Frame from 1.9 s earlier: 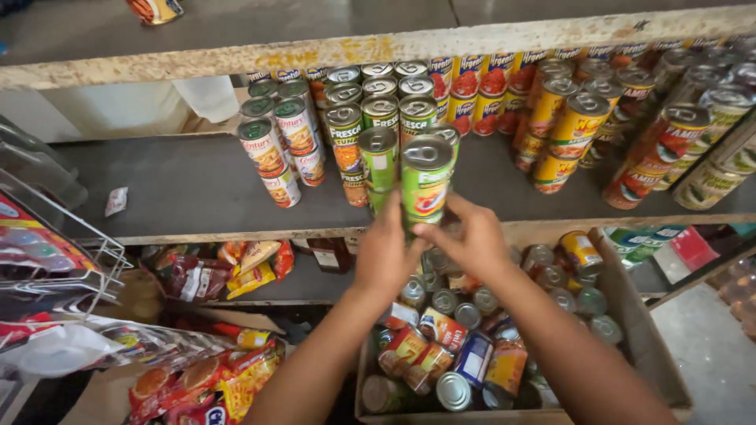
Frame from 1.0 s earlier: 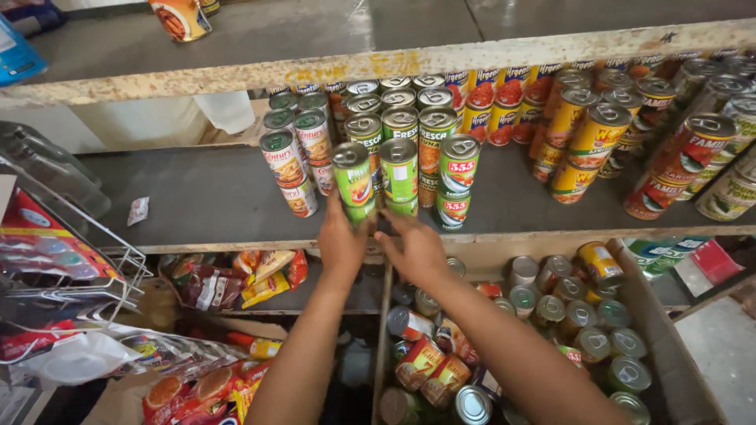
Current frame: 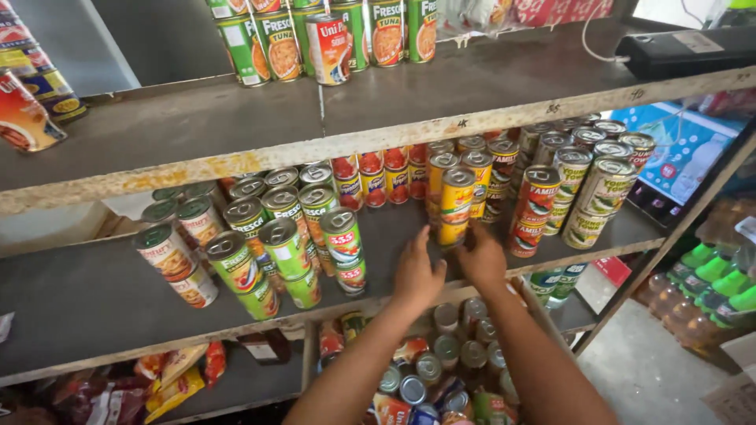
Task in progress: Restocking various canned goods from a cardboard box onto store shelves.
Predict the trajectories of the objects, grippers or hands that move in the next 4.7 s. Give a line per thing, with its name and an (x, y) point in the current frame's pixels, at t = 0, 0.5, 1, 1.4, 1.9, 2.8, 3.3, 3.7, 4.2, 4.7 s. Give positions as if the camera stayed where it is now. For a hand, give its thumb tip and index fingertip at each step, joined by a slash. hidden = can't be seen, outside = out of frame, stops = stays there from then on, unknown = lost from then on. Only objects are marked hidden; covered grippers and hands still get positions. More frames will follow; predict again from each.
stack of two yellow Wow Ulam cans: (455, 207) (423, 201) (421, 190) (421, 180) (422, 178) (418, 171) stops
yellow Wow Ulam can: outside outside outside outside outside outside outside outside (471, 402) (499, 396)
left hand: (444, 263)/(425, 227) (436, 231)/(406, 210) (429, 219)/(403, 200) (427, 210)/(403, 189) (426, 207)/(403, 189) (432, 229)/(431, 219) (434, 339)/(438, 330) outside/(428, 408) (393, 412)/(392, 392) (499, 349)/(506, 339)
right hand: (458, 245)/(471, 217) (452, 253)/(445, 233) (455, 253)/(470, 220) (455, 249)/(473, 218) (456, 254)/(476, 218) (460, 251)/(473, 221) (457, 324)/(448, 309) outside/(442, 412) outside/(462, 371) outside/(484, 403)

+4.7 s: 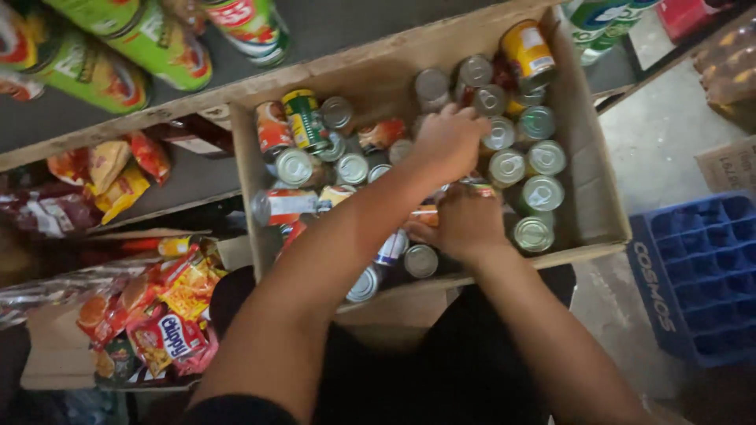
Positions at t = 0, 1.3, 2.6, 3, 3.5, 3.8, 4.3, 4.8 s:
yellow Wow Ulam can: (463, 195) (455, 128) outside outside outside outside stops
yellow Wow Ulam can: hidden (345, 51) outside outside outside outside outside outside
left hand: (473, 143)/(487, 130) (350, 70)/outside outside outside outside outside outside (384, 4)/outside
right hand: (409, 234)/(441, 206) (436, 155)/(435, 113) outside outside outside outside outside outside

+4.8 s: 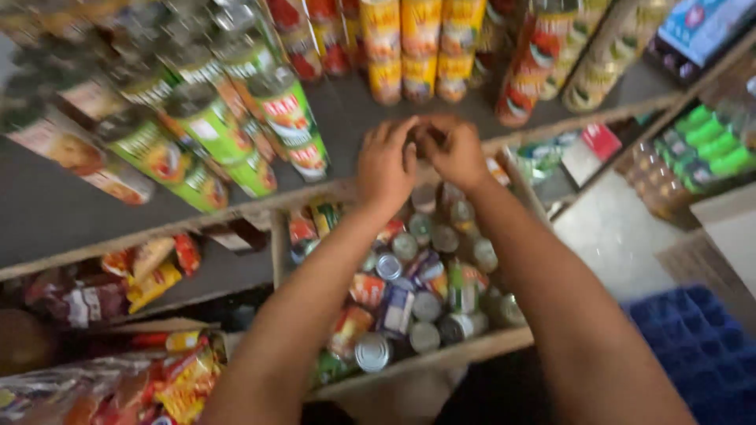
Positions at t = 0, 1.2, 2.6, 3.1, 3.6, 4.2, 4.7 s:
yellow Wow Ulam can: (496, 172) (496, 172) (496, 172) (496, 172) (496, 172) (478, 185) (473, 241)
red and yellow 555 can: hidden hidden (470, 237) (441, 246) (433, 264) stops
left hand: (408, 148)/(410, 117) (468, 237)/(476, 216) (473, 250)/(465, 218) (453, 242)/(448, 218) (475, 225)/(480, 202) (482, 204)/(488, 177) (486, 229)/(464, 213)
right hand: (421, 136)/(417, 123) (495, 266)/(488, 254) (530, 218)/(520, 203) (503, 251)/(512, 238) (506, 252)/(504, 249) (528, 223)/(523, 198) (509, 222)/(488, 212)

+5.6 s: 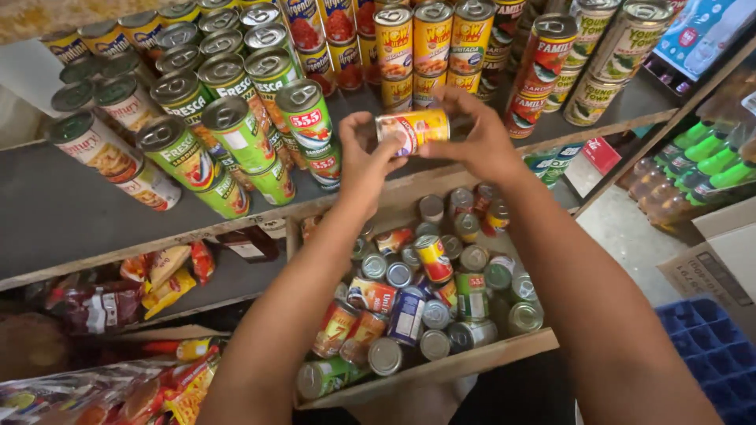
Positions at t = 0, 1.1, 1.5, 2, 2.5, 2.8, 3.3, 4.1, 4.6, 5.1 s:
red and yellow 555 can: (433, 259) (433, 259) (429, 249) (505, 220) (516, 226) stops
green 555 sardine can: (471, 296) (471, 296) (471, 296) (471, 296) (471, 296) (471, 296) (471, 296) (464, 264) (431, 213) (431, 213)
left hand: (403, 134)/(377, 114) (393, 287)/(398, 266) (380, 308)/(388, 282) (440, 285)/(439, 267) (464, 255)/(474, 239) (457, 251)/(466, 237) (473, 236)/(465, 233) (475, 268)/(464, 243) (478, 277)/(479, 267) (483, 282)/(482, 265)
right hand: (423, 153)/(434, 93) (431, 199)/(438, 184) (422, 255)/(429, 225) (498, 234)/(506, 203) (490, 247)/(485, 238) (486, 265)/(477, 234) (500, 227)/(492, 213) (518, 247)/(510, 245) (507, 259)/(510, 254) (519, 257)/(518, 246)

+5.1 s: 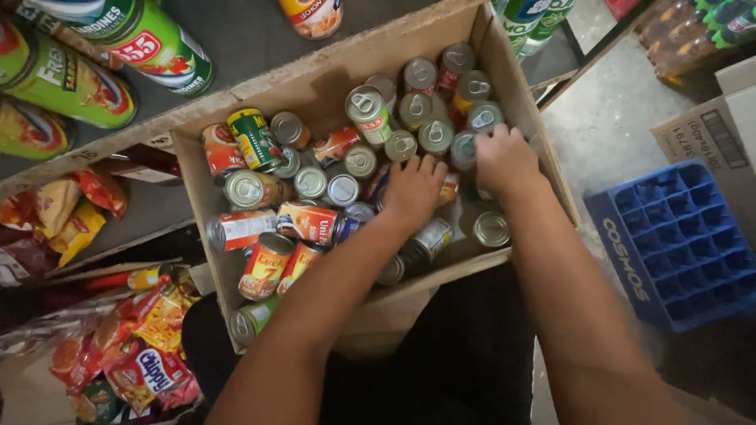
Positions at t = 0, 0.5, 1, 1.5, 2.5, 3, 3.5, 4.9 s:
cream Young's Town sardine can: (428, 241) (437, 241) (397, 149) (386, 95) outside outside outside outside
red Uni-Pak can: (307, 223) (307, 223) (307, 223) (307, 223) (307, 223) (307, 223) (307, 223) (408, 187)
blue labelled can: (348, 227) (348, 227) (348, 227) (348, 227) (348, 227) (348, 227) (347, 260) (351, 232)
left hand: (440, 197)/(438, 176) (437, 244)/(441, 214) (393, 179)/(389, 129) (379, 146)/(345, 88) (334, 70)/(319, 49) (304, 222)/(306, 215) (294, 218)/(294, 196) (323, 190)/(320, 174)
right hand: (485, 161)/(484, 147) (483, 155)/(486, 145) (458, 111)/(445, 115) (391, 110)/(388, 86) outside unknown

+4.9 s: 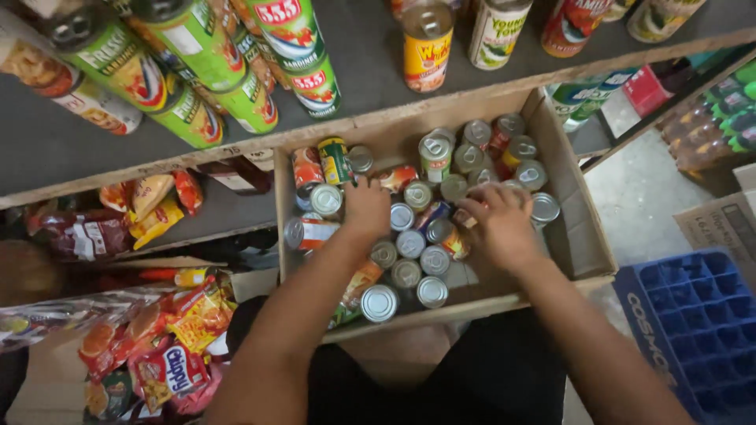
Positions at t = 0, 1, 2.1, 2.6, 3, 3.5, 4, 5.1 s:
yellow Wow Ulam can: (426, 50) (426, 50) (413, 38) (387, 20) (360, 0) outside outside hidden
yellow Wow Ulam can: hidden (450, 39) outside outside outside outside outside hidden
left hand: (382, 210)/(380, 196) (390, 21)/(389, 2) (430, 59)/(383, 15) (398, 32)/(352, 2) (370, 10)/outside outside outside (380, 240)/(379, 221)
right hand: (466, 229)/(461, 204) (424, 85)/(466, 5) outside (409, 61)/(407, 14) (384, 55)/outside (378, 53)/outside (395, 46)/outside (416, 251)/(394, 217)

